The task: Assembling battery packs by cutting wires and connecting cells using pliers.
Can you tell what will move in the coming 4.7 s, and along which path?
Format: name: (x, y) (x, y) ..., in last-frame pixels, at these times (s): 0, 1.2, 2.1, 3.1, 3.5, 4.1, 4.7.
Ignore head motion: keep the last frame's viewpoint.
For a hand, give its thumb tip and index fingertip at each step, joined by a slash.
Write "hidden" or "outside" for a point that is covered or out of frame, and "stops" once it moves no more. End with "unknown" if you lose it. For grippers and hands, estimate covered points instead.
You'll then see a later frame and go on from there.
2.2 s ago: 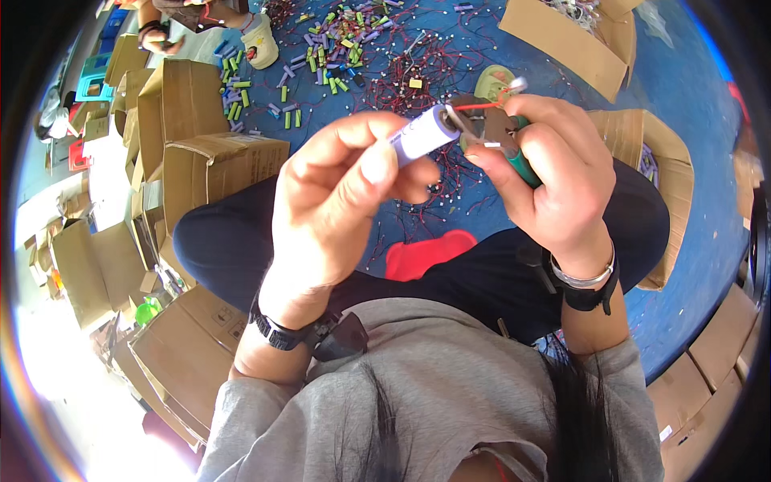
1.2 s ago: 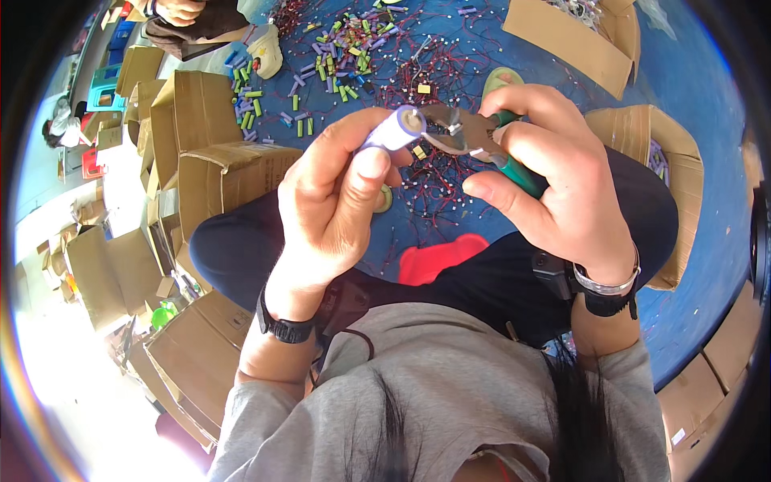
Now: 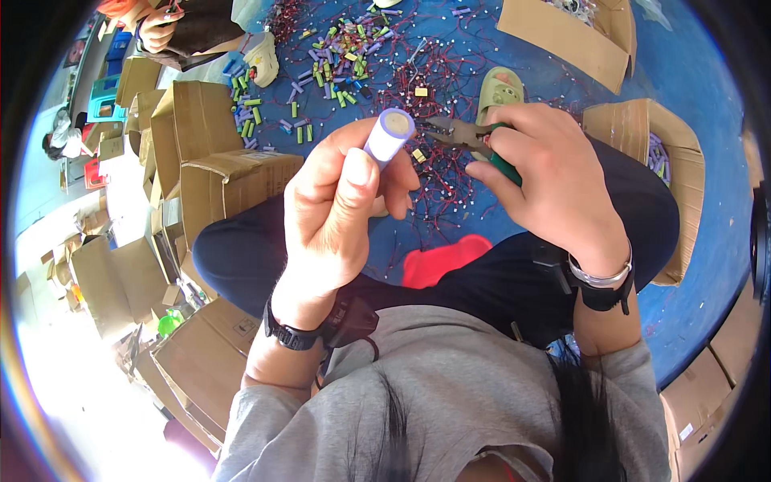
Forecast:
green-handled cutting pliers: (476, 136) (449, 181) (458, 176) hidden hidden (497, 309) (524, 346)
left hand: (358, 148)/(397, 129) outside (252, 265)/(209, 254) (357, 136)/(336, 141) (400, 101)/(383, 102) (229, 303)/(240, 259) (314, 206)/(329, 200)
right hand: (480, 170)/(498, 156) (465, 204)/(478, 192) (460, 198)/(475, 177) (498, 362)/(511, 339) (472, 341)/(491, 317) (485, 334)/(505, 307) (513, 376)/(528, 356)

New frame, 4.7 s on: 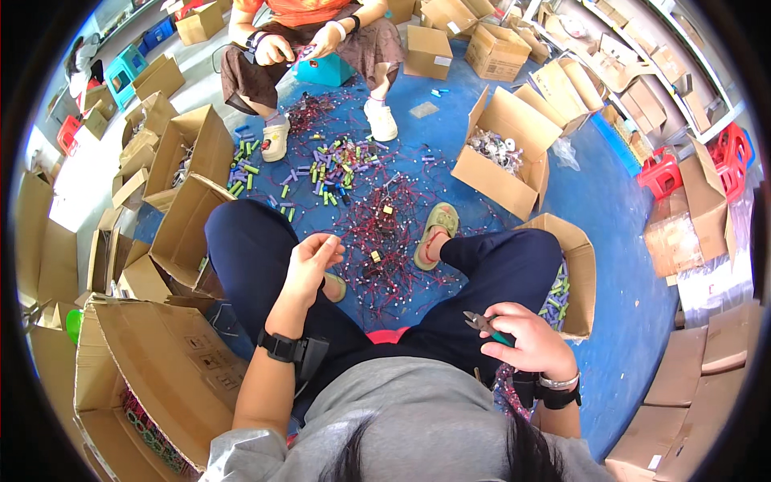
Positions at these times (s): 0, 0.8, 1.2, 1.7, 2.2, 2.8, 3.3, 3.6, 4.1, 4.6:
green-handled cutting pliers: (488, 327) (503, 344) (513, 338) (519, 344) (505, 341) (504, 235) (603, 167) (506, 170) (439, 142) (475, 152)
left hand: (334, 238)/(339, 241) (330, 238)/(336, 243) (319, 242)/(324, 245) (325, 240)/(330, 243) (327, 239)/(333, 242) (213, 200)/(230, 195) (250, 75)/(251, 76) (275, 161)/(277, 151) (274, 169)/(274, 164) (233, 145)/(234, 134)
right hand: (486, 352)/(492, 337) (499, 372)/(505, 355) (509, 365)/(510, 348) (505, 371)/(515, 352) (497, 369)/(511, 351) (501, 267)/(487, 230) (585, 184)/(585, 175) (510, 179)/(517, 161) (444, 151)/(444, 137) (478, 161)/(483, 149)

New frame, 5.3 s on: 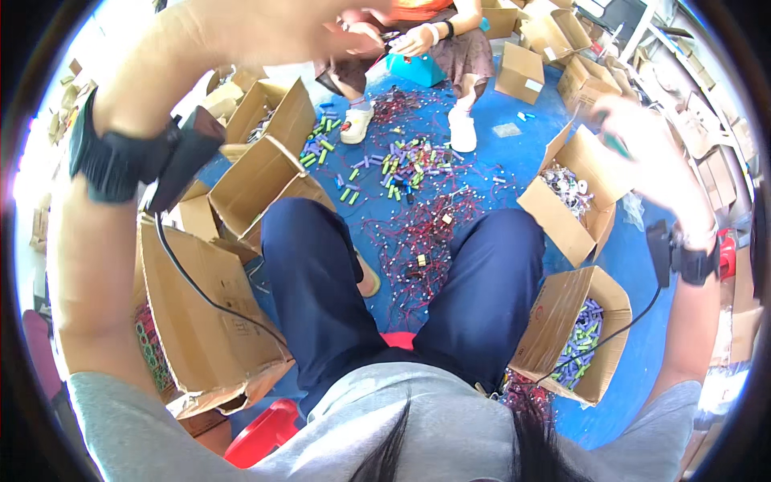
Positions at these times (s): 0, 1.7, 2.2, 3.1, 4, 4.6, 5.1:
green-handled cutting pliers: (608, 137) (604, 322) (626, 300) (506, 168) (452, 177) (436, 159) (439, 159)
left hand: (357, 44)/(372, 16) (271, 153)/(275, 150) (327, 131)/(329, 130) (368, 188)/(367, 186) (389, 176)/(383, 174) (418, 159)/(410, 153) (415, 158)/(413, 147)
right hand: (605, 151)/(604, 127) (608, 345)/(613, 322) (630, 324)/(634, 303) (510, 175)/(514, 168) (453, 185)/(456, 180) (438, 166)/(445, 159) (442, 164)/(448, 162)

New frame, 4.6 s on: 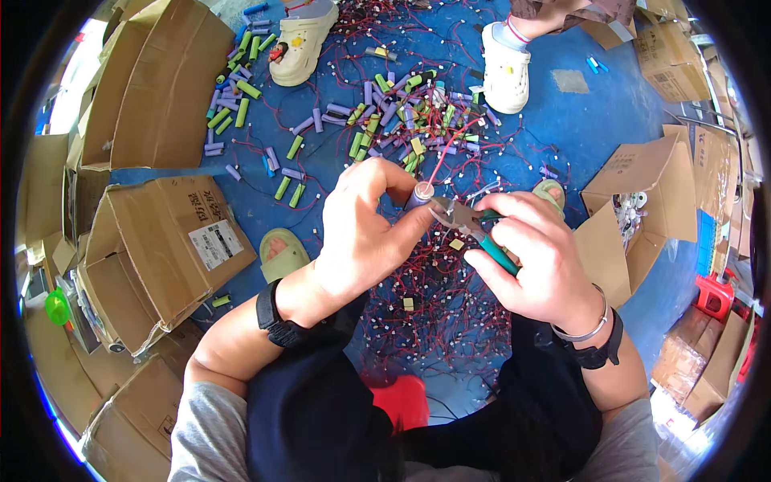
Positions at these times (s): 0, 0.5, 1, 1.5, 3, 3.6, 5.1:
green-handled cutting pliers: (473, 228) (481, 233) (501, 226) (490, 208) (485, 214) (492, 209) (499, 185)
purple battery cell: (418, 198) (423, 208) (408, 184) (428, 203) (427, 190) (428, 200) (292, 126)
red wire with white connector: (443, 154) (461, 166) (372, 104) (384, 102) (432, 99) (472, 97) hidden
left hand: (423, 203)/(405, 190) (418, 213)/(417, 199) (396, 175)/(400, 154) (405, 190)/(429, 160) (397, 187)/(414, 167) (440, 212)/(440, 193) (305, 116)/(309, 115)
right hand: (475, 256)/(497, 241) (487, 259)/(502, 256) (495, 260)/(523, 253) (480, 249)/(483, 243) (464, 245)/(496, 229) (484, 227)/(509, 224) (485, 223)/(481, 205)

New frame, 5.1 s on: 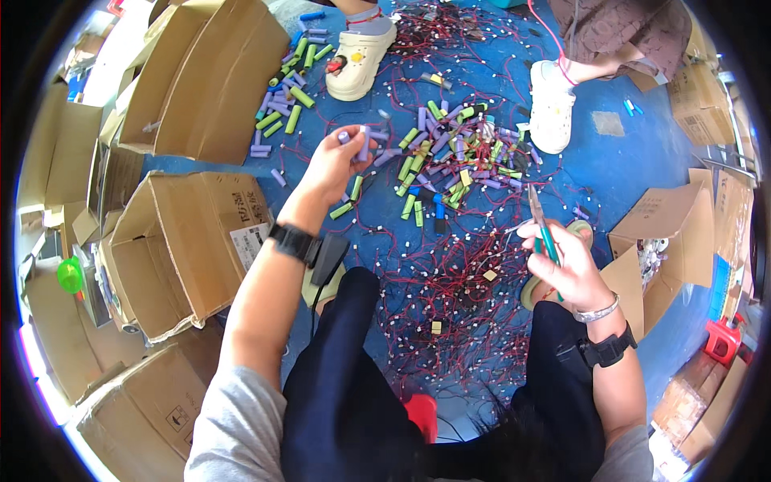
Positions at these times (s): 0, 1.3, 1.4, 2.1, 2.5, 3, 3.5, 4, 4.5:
green-handled cutting pliers: (542, 225) (512, 249) (511, 251) (512, 250) (507, 244) (515, 244) (506, 254) (498, 257) (588, 278)
purple battery cell: (345, 140) (448, 243) (449, 241) (410, 202) (423, 214) hidden hidden hidden hidden
purple battery cell: (364, 145) (466, 218) (467, 218) (434, 193) (449, 205) hidden hidden hidden hidden
left hand: (359, 132)/(362, 131) (457, 228)/(478, 199) (457, 228)/(475, 200) (414, 178)/(434, 168) (421, 185)/(445, 180) (272, 126)/(273, 128) (328, 173)/(321, 172) (323, 172)/(311, 169) (328, 212)/(316, 205)
right hand: (525, 259)/(523, 242) (504, 287)/(524, 266) (503, 291)/(521, 270) (512, 290)/(529, 267) (507, 281)/(525, 259) (514, 278)/(530, 260) (511, 285)/(522, 266) (504, 291)/(514, 268) (576, 315)/(590, 292)

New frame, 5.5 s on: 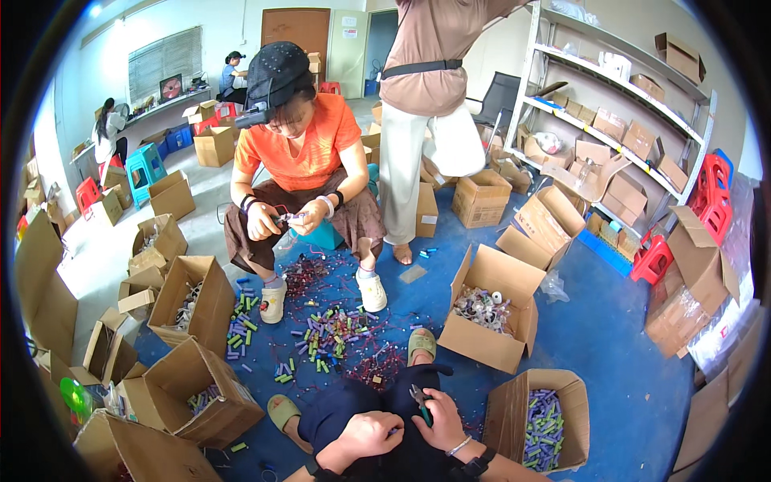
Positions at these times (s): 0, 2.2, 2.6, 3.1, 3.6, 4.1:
left hand: (401, 432)/(399, 428) (391, 436)/(390, 435) (391, 436)/(390, 434) (391, 438)/(390, 435) (393, 438)/(393, 434) (276, 366)/(278, 361)

